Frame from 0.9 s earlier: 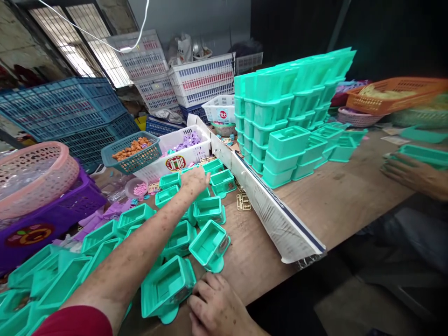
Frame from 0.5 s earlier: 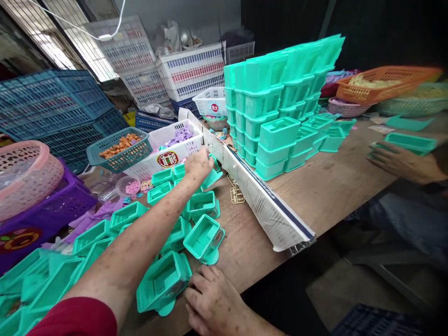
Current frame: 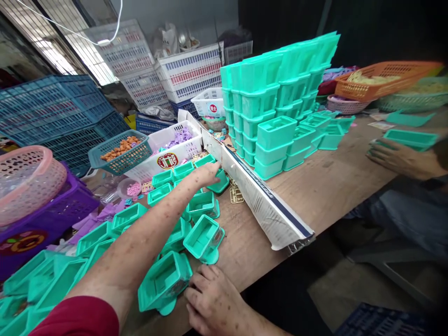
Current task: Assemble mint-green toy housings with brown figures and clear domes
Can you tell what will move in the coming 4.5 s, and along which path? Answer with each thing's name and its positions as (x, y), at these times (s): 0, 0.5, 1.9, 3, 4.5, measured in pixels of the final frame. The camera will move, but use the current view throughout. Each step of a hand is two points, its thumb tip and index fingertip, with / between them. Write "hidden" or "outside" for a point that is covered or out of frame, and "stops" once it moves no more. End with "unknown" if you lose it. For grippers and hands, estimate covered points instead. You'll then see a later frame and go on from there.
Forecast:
mint-green toy housing: (202, 205) (202, 205) (202, 205) (220, 195) (220, 194)
mint-green toy housing: (204, 238) (204, 238) (204, 238) (223, 231) (220, 239)
mint-green toy housing: (175, 235) (175, 235) (175, 235) (199, 204) (195, 200)
mint-green toy housing: hidden hidden (173, 210) hidden (159, 219)
left hand: (218, 182)/(221, 169) (221, 181)/(220, 174) (168, 188)/(167, 186) (207, 193)/(200, 189) (153, 228)/(162, 209)
right hand: (187, 311)/(191, 301) (189, 307)/(190, 302) (191, 306)/(185, 299) (229, 245)/(225, 225) (210, 253)/(223, 244)

